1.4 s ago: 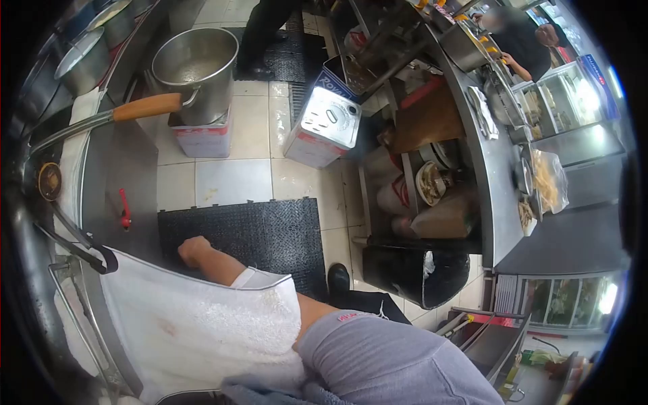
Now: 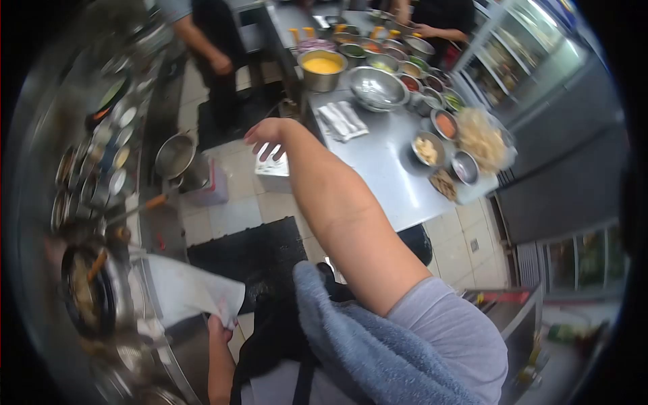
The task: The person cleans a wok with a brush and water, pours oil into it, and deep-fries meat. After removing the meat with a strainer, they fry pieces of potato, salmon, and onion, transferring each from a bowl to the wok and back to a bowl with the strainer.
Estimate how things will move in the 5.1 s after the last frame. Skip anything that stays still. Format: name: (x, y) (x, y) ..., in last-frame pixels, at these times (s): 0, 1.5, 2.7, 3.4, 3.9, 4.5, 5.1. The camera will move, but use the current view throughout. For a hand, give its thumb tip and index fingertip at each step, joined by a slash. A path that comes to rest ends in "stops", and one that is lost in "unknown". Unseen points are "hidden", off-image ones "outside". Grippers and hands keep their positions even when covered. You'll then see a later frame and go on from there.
wire spider skimmer with wooden handle: (85, 283) (85, 283) (85, 283) (85, 283) (85, 283) (84, 290) (57, 261)
white towel: (192, 290) hidden hidden (175, 287) stops
left hand: (221, 297)/(224, 296) (183, 247)/(172, 244) (189, 203)/(185, 201) (178, 243)/(174, 243) (150, 388)/(147, 390) (177, 403)/(178, 404) (175, 395)/(181, 400)
right hand: (248, 140)/(246, 138) (295, 172)/(289, 169) (357, 183)/(361, 178) (248, 149)/(240, 148) (134, 212)/(113, 213) (96, 268)/(79, 271) (67, 247)/(54, 247)

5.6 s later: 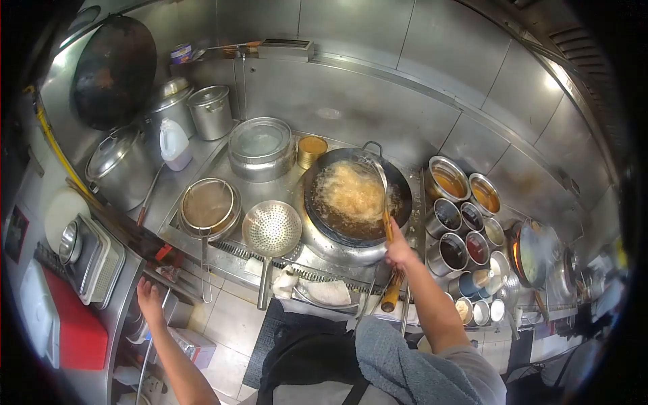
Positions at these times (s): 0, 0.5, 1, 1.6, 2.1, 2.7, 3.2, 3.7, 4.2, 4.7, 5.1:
wire spider skimmer with wooden handle: (374, 178) (375, 168) (388, 161) (379, 168) (393, 198) (343, 184) (342, 184) (363, 180) (370, 153) (364, 153) (362, 147)
fried meat pieces: (350, 190) (350, 190) (350, 190) (350, 190) (350, 190) (334, 185) (334, 187) (359, 192) (352, 191) stops
left hand: (155, 285)/(143, 276) (149, 298)/(140, 290) (160, 295)/(152, 286) (176, 322)/(173, 316) (197, 348)/(195, 338) (261, 291)/(265, 291) (261, 278)/(261, 280) (242, 291)/(237, 282) (217, 297)/(213, 286) (210, 299)/(207, 280) (210, 304)/(208, 286)
right hand: (386, 247)/(393, 219) (392, 244)/(391, 215) (407, 229)/(412, 197) (412, 217)/(400, 187) (392, 248)/(400, 227) (361, 238)/(366, 221) (365, 249)/(369, 227) (375, 248)/(381, 220) (396, 222)/(397, 188) (390, 227)/(388, 194) (389, 219)/(388, 186)

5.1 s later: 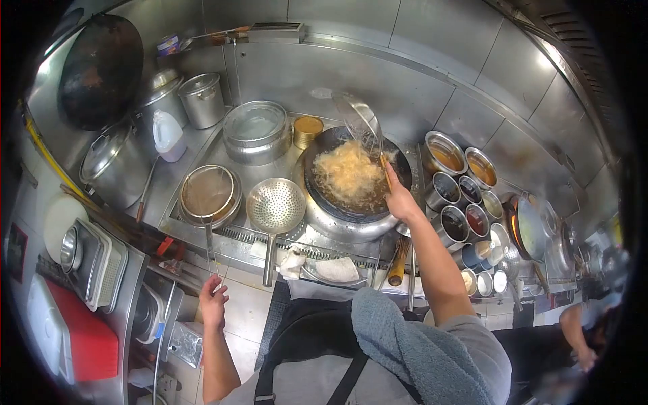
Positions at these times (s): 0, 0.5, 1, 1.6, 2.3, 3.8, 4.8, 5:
wire spider skimmer with wooden handle: (360, 124) (371, 131) (365, 169) (342, 181) (342, 181) (389, 151) (407, 143) (402, 148)
left hand: (221, 292)/(217, 274) (224, 286)/(219, 268) (234, 289)/(229, 267) (263, 324)/(256, 301) (200, 369)/(194, 352) (254, 347)/(249, 333) (257, 324)/(254, 309) (254, 335)/(250, 321)
right hand: (393, 192)/(391, 160) (399, 196)/(397, 165) (395, 216)/(391, 186) (377, 216)/(376, 214) (413, 170)/(409, 165) (436, 227)/(439, 198) (440, 216)/(443, 188) (426, 211)/(430, 185)

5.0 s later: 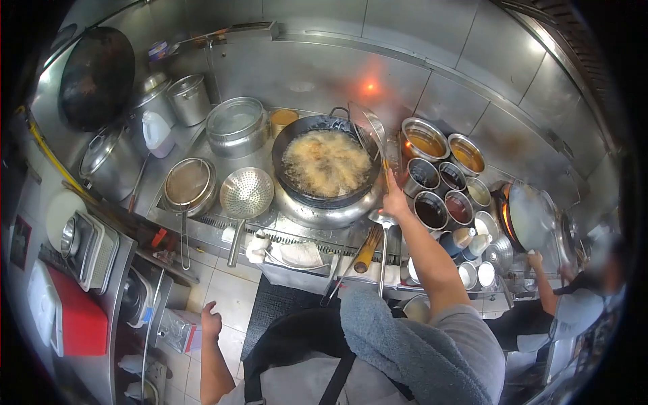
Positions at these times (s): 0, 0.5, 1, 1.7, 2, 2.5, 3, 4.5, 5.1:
wire spider skimmer with wooden handle: (369, 133) (323, 163) (326, 153) (266, 162) (244, 177) (248, 157) (365, 138) (189, 184) (193, 182)
fried meat pieces: (325, 162) (325, 162) (321, 152) (259, 167) (244, 197) stops
left hand: (218, 314)/(216, 300) (214, 342)/(205, 330) (223, 287)/(218, 277) (214, 233)/(217, 233) (208, 234)/(212, 231) (212, 234)/(217, 231) (206, 249)/(209, 249) (211, 279)/(216, 268) (214, 244)/(211, 238)
right hand: (388, 194)/(391, 166) (339, 194)/(339, 184) (339, 197)/(344, 183) (264, 235)/(275, 205) (257, 236)/(257, 208) (264, 220)/(256, 190) (365, 198)/(369, 170) (202, 209)/(207, 201) (387, 291)/(398, 282)

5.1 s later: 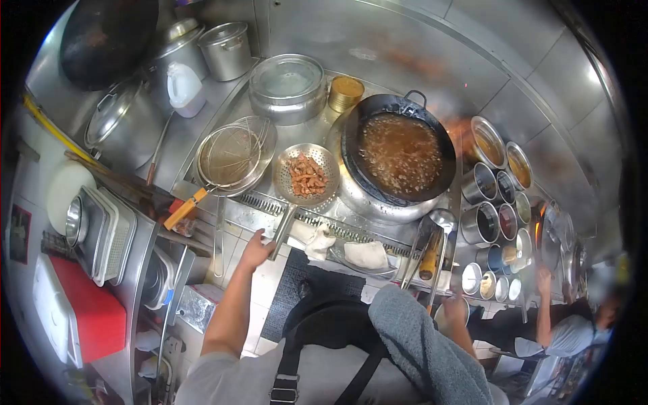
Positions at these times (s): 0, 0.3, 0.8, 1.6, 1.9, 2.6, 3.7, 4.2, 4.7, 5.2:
perforated steel strainer: (307, 175) (311, 179) (309, 180) (319, 173) (426, 187) outside outside (400, 177) (305, 177) hidden
long steel ladle with wooden grip: (439, 261) (458, 269) (472, 160) (410, 206) (416, 311) outside outside (484, 319) (434, 254) (435, 272)
fried meat pieces: (307, 176) (314, 182) (309, 182) (313, 175) (430, 199) outside outside stops
left hand: (270, 240)/(264, 231) (309, 242)/(305, 241) (302, 257)/(299, 253) (278, 264)/(277, 253) (331, 289)/(337, 271) outside outside (333, 302)/(335, 274) (285, 241)/(286, 239) (432, 270)/(444, 265)
right hand: (440, 297)/(450, 289) (421, 309)/(426, 305) (438, 277)/(462, 241) (386, 294)/(401, 273) (402, 380)/(401, 354) outside outside outside/(446, 404) (429, 313)/(442, 300) (449, 384)/(456, 374)

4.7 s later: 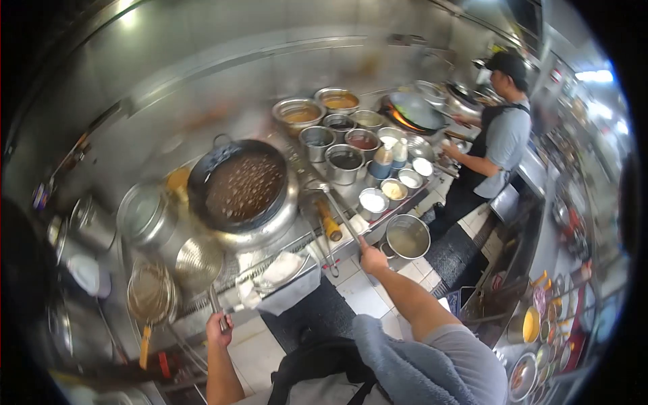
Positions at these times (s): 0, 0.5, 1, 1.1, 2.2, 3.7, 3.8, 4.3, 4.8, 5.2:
small steel bowl: outside outside outside outside outside (437, 352) (432, 336) (435, 298) (289, 217) (219, 169)
pale potato pieces: outside outside outside outside outside (442, 356) (436, 341) (365, 284) (294, 223) (241, 191)
left hand: (220, 311)/(221, 310) (316, 229)/(320, 217) (429, 355)/(440, 353) (418, 364)/(428, 363) (422, 329)/(427, 325) (443, 351)/(436, 349) (429, 341)/(421, 341) (412, 319)/(413, 317) (288, 234)/(283, 238) (227, 168)/(226, 163)
right hand: (365, 253)/(363, 236) (404, 275)/(400, 264) outside outside (484, 403)/(488, 398) (458, 363)/(456, 358) (464, 343)/(463, 337) (434, 287)/(424, 278) (299, 217)/(309, 205) (378, 301)/(379, 287)

